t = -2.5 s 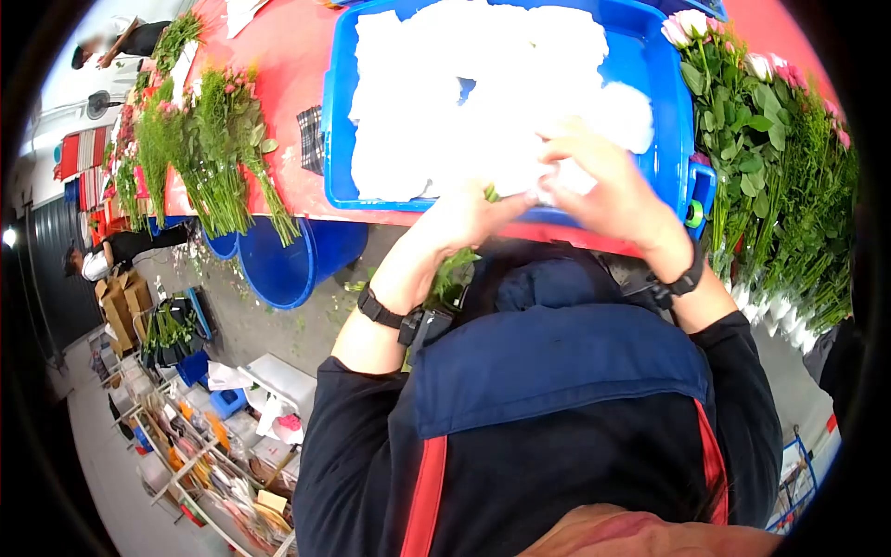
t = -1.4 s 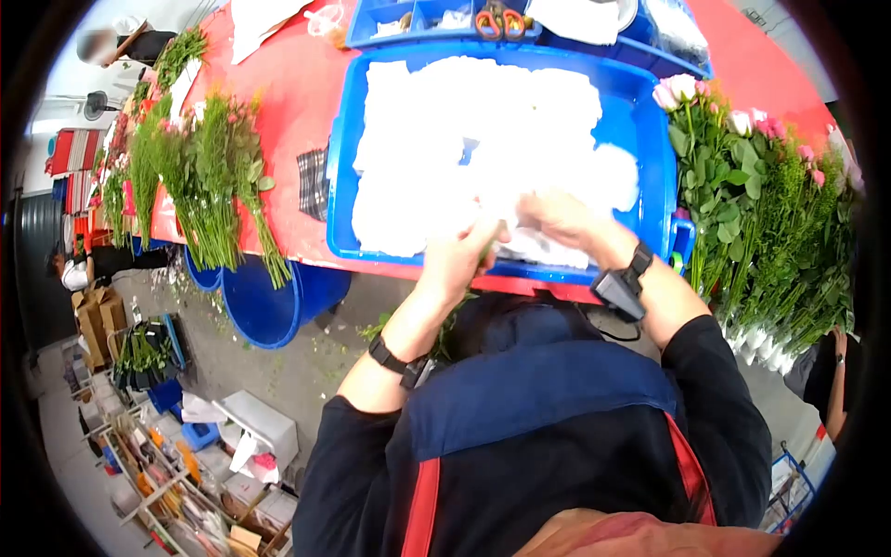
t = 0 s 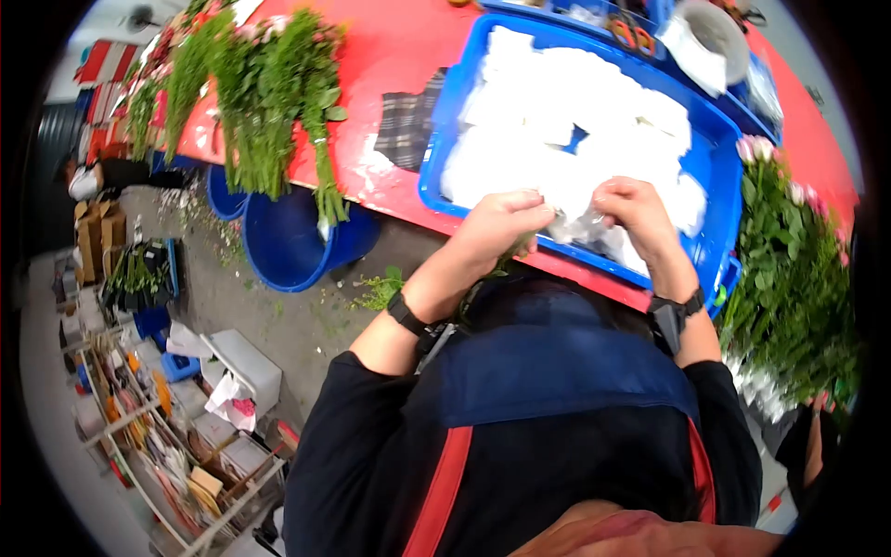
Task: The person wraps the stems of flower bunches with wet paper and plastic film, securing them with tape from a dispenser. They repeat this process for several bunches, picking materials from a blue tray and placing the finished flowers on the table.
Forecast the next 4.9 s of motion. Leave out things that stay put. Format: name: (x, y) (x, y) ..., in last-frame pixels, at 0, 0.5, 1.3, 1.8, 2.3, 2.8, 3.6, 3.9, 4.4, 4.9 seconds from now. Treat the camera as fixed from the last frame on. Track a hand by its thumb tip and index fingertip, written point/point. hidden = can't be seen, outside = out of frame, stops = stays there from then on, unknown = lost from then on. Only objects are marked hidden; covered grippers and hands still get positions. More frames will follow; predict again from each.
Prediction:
bunch of pink roses and greenery: (466, 295) (405, 281) (516, 335) (595, 367) (653, 412) (638, 397) (578, 419) (552, 411) (732, 224) (779, 260)
white wet paper: (560, 202) (482, 158) (642, 224) (695, 340) (723, 393) (720, 380) (699, 383) (691, 348) hidden hidden
clear plastic film: (578, 220) (481, 192) (621, 249) (685, 340) (714, 394) (713, 381) (690, 389) (685, 352) hidden hidden
strip of clear tape: hidden hidden hidden hidden (706, 372) hidden hidden (662, 388) hidden hidden
left hand: (553, 214)/(554, 221) (468, 163)/(475, 158) (589, 287)/(590, 246) (664, 356)/(654, 344) (695, 408)/(681, 405) (693, 395)/(679, 386) (656, 406)/(644, 398) (649, 373)/(638, 365) (721, 389)/(722, 384) (522, 214)/(518, 199)
right hand: (596, 201)/(593, 200) (482, 255)/(482, 237) (604, 278)/(593, 268) (710, 342)/(712, 338) (693, 398)/(700, 385) (691, 375)/(696, 366) (681, 367)/(674, 356) (665, 394)/(658, 396) (713, 382)/(716, 376) (736, 324)/(741, 324)

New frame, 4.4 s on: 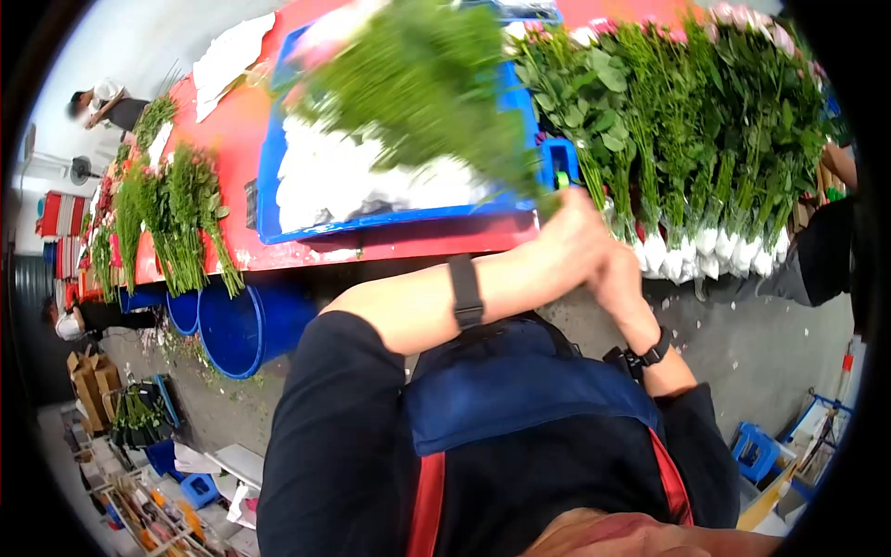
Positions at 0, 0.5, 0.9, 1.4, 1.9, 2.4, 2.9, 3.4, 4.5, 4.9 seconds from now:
bunch of pink roses and greenery: (425, 97) (624, 111) (573, 96) stops
bunch of pink roses and greenery: (187, 206) (187, 206) (180, 208) (170, 218) (171, 249) (303, 292) (326, 265) (339, 253) (352, 243) (344, 250)
white wet paper: hidden hidden hidden hidden hidden (435, 120) (432, 112) (362, 154) (364, 141) (358, 138)
left hand: (584, 253)/(582, 247) (288, 208)/(286, 201) (187, 236)/(179, 238) (166, 218)/(171, 223) (204, 277)/(195, 269) (337, 236)/(334, 240) (364, 199)/(356, 215) (357, 177)/(369, 195) (353, 152)/(370, 162) (352, 151)/(365, 160)
right hand: (587, 259)/(585, 250) (621, 202)/(634, 202) (525, 133)/(540, 116) (243, 209)/(237, 195) (257, 269)/(274, 262) (359, 187)/(373, 184) (397, 138)/(400, 130) (357, 164)/(354, 147) (356, 141)/(343, 153) (351, 143)/(341, 162)

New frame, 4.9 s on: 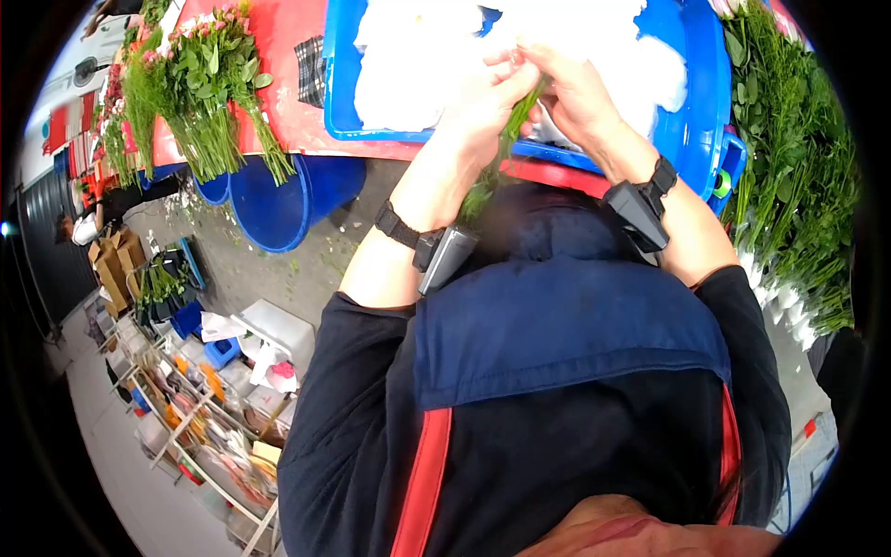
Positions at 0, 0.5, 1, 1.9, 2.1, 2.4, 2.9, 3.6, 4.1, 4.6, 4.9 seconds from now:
bunch of pink roses and greenery: (480, 195) (432, 198) (415, 177) (368, 194) (365, 207) (360, 219) (323, 207) (423, 265) (464, 264) (557, 299) (580, 307)
white wet paper: (543, 45) (500, 40) (486, 47) (417, 79) (442, 111) (432, 113) (466, 121) (524, 95) (562, 104) (709, 181) (725, 216)
clear plastic film: hidden hidden hidden (503, 110) (449, 138) (438, 150) (474, 114) (547, 111) (562, 184) (688, 206) (708, 230)
left hand: (532, 65)/(545, 83) (485, 55)/(502, 70) (464, 65)/(480, 77) (400, 100)/(418, 102) (408, 124)/(425, 129) (411, 137)/(420, 130) (459, 77)/(439, 58) (492, 121)/(504, 118) (560, 140)/(541, 129) (649, 230)/(644, 214) (673, 253)/(670, 239)
right hand: (531, 49)/(499, 67) (530, 129)/(531, 128) (712, 76)/(708, 67) (515, 104)/(518, 104) (467, 120)/(467, 111) (456, 106)/(454, 106) (471, 62)/(468, 52) (582, 80)/(569, 79) (576, 236)/(574, 227) (586, 272)/(583, 243) (694, 258)/(686, 248)

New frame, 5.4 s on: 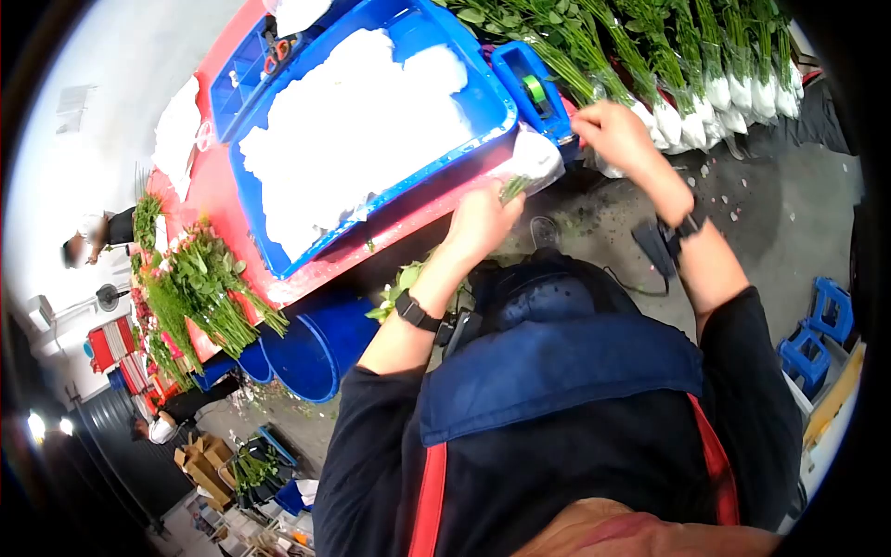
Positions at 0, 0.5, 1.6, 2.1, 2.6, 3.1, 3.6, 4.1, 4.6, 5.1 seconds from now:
bunch of pink roses and greenery: (425, 285) (507, 270) (385, 324) (380, 316) outside outside outside stops
bunch of pink roses and greenery: (206, 278) (206, 278) (206, 278) (206, 278) (206, 278) (206, 278) (201, 294) (196, 281) (196, 310) (275, 360)
white wet paper: (536, 156) (634, 159) (570, 218) (528, 158) hidden hidden hidden hidden hidden hidden
clear plastic film: (529, 167) (622, 170) (560, 227) (521, 168) hidden hidden hidden hidden hidden hidden
strip of clear tape: hidden (583, 160) (520, 210) hidden hidden hidden hidden hidden hidden hidden
left hand: (522, 197)/(508, 193) (608, 208)/(589, 217) (537, 261)/(516, 263) (496, 215)/(473, 214) (638, 137)/(640, 112) (375, 234)/(367, 218) (222, 308)/(223, 308) (204, 299)/(204, 301) (182, 314)/(186, 293) (349, 304)/(340, 293)
right hand: (567, 139)/(571, 143) (607, 182)/(602, 173) (532, 198)/(502, 190) (507, 214)/(515, 231) (655, 128)/(657, 125) (679, 63)/(688, 57) (492, 21)/outside (258, 192)/(246, 181) (248, 329)/(258, 319) (341, 299)/(347, 275)

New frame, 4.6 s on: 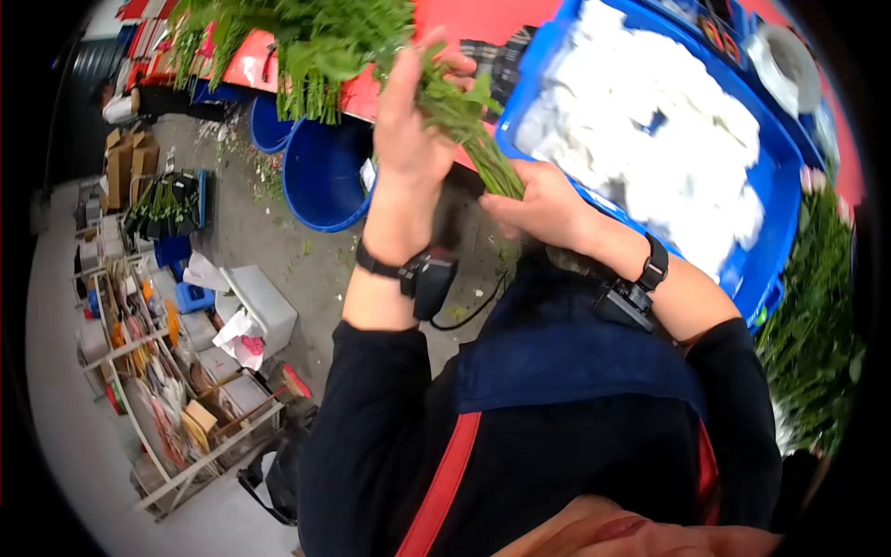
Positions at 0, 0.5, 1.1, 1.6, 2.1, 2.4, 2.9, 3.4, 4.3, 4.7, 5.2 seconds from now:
bunch of pink roses and greenery: (404, 70) (553, 318) (675, 311) (676, 296) (662, 300) (658, 297) (679, 305) (686, 305) (686, 298) (677, 296) (675, 304)
white wet paper: hidden (780, 249) (754, 214) (761, 229) (742, 245) (749, 254) (755, 258) (751, 254) (739, 258) (758, 240) (747, 231)
left hand: (418, 63)/(449, 44) (608, 318)/(597, 287) (695, 277)/(678, 266) (699, 267)/(684, 263) (703, 263)/(689, 262) (712, 248)/(703, 239) (733, 258)/(722, 247) (731, 255)/(722, 242) (725, 240)/(716, 226) (727, 243)/(710, 234) (719, 256)/(700, 256)
right hand: (485, 204)/(494, 198) (628, 324)/(640, 304) (752, 239)/(755, 231) (759, 238)/(761, 222) (716, 251)/(720, 249) (753, 260)/(749, 251) (737, 254)/(735, 237) (728, 256)/(735, 223) (723, 253)/(723, 228) (759, 230)/(757, 235) (736, 235)/(734, 212)

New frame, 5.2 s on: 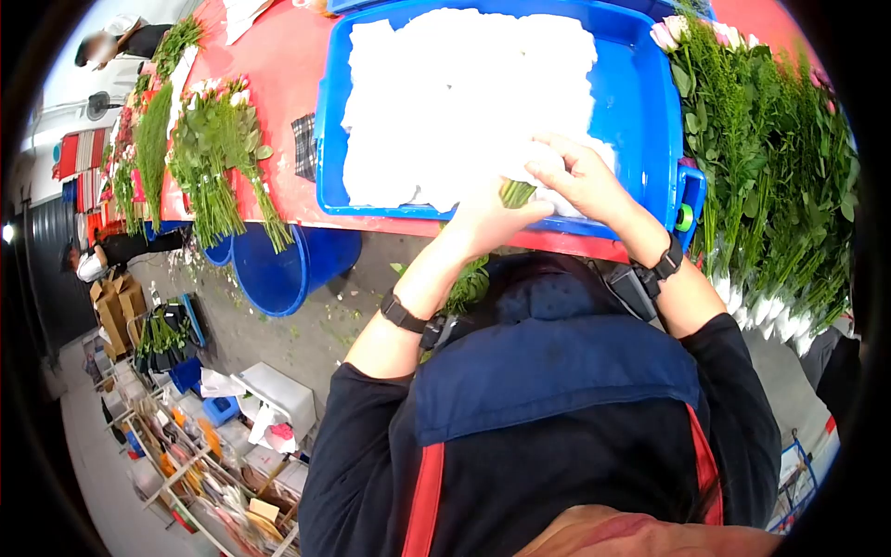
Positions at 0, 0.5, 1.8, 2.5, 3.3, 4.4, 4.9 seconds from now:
bunch of pink roses and greenery: (468, 281) (459, 290) (492, 271) (490, 276) (475, 286) (480, 295) (374, 289)
white wet paper: (518, 159) (495, 165) (533, 150) (528, 151) (511, 162) (541, 168) (370, 143)
white wet paper: hidden (596, 168) (600, 170) (603, 169) (628, 134) (549, 157) (373, 135)
left hand: (537, 197)/(522, 208) (492, 182)/(498, 203) (553, 187)/(546, 187) (540, 190)/(535, 188) (540, 200)/(523, 209) (544, 192)/(546, 216) (372, 151)/(385, 152)
right hand: (530, 167)/(521, 143) (589, 161)/(588, 156) (604, 170)/(600, 173) (619, 158)/(613, 157) (637, 123)/(636, 108) (526, 162)/(520, 188) (443, 194)/(454, 173)

